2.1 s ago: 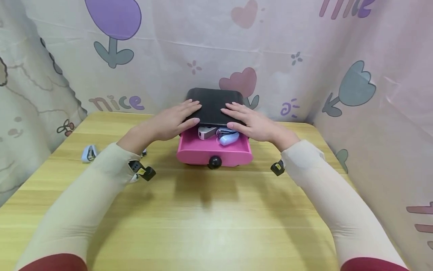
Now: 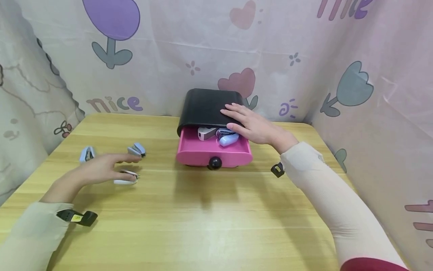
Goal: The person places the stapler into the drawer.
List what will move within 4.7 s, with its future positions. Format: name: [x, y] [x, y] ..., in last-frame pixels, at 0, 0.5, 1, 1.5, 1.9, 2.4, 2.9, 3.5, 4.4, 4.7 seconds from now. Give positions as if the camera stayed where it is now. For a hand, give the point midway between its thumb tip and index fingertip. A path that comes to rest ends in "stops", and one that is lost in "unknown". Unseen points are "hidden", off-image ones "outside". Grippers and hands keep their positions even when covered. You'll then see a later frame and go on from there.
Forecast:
white mini stapler: [126, 179] [126, 179] [126, 178] [129, 176] [130, 165] [139, 147] [177, 136] [206, 142] [213, 134] [210, 134]
left hand: [131, 169] [125, 177] [123, 181] [126, 178] [126, 168] [134, 148] [171, 138] [204, 144] [206, 135] [206, 137]

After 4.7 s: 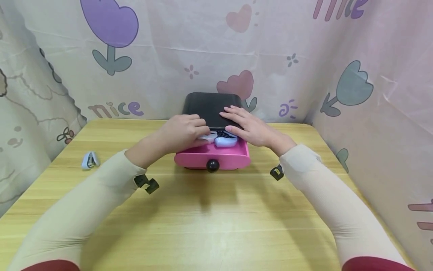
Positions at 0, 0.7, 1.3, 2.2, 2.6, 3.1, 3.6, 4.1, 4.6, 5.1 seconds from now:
left hand: [204, 140] [185, 134] [162, 135] [140, 143] [136, 147] [138, 153] [139, 155] [136, 158] [137, 159] [136, 154]

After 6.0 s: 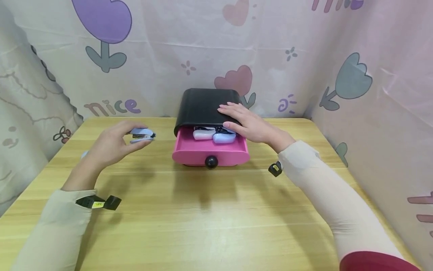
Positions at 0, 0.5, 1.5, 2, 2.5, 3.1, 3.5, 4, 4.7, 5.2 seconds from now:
light blue mini stapler: [143, 135] [168, 133] [197, 141] stops
left hand: [142, 136] [165, 134] [196, 144] [195, 143] [193, 145] [173, 138] [158, 139] [135, 142] [107, 145] [96, 152]

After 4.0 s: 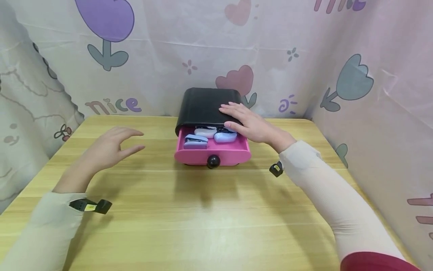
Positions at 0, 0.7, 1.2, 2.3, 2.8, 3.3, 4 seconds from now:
light blue mini stapler: [90, 156] [90, 156] [90, 156] [89, 156] [89, 155] [94, 149] [117, 138]
left hand: [137, 141] [108, 144] [97, 150] [88, 152] [85, 152] [92, 147] [114, 136]

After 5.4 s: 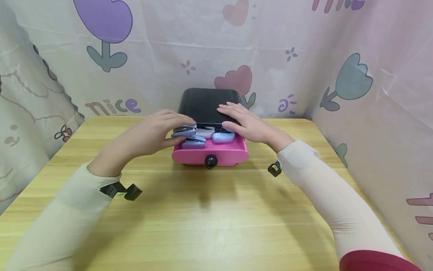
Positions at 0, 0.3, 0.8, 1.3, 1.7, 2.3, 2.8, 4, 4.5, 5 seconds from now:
light blue mini stapler: [185, 130] [199, 133] [213, 140] [217, 143] stops
left hand: [184, 134] [199, 137] [213, 145] [216, 147] [214, 146] [204, 145] [198, 154] [211, 171] [214, 162] [214, 158]

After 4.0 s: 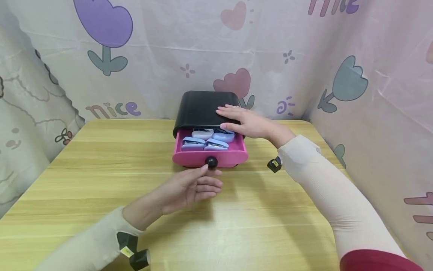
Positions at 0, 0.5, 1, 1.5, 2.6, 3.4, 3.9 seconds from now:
light blue mini stapler: [216, 145] [216, 145] [216, 142] [215, 135] hidden hidden hidden
pink drawer with black knob: [210, 153] [210, 152] [210, 151] [210, 143] [210, 135] stops
left hand: [211, 172] [213, 163] [213, 158] [212, 149] [210, 137] [203, 146] [197, 154]

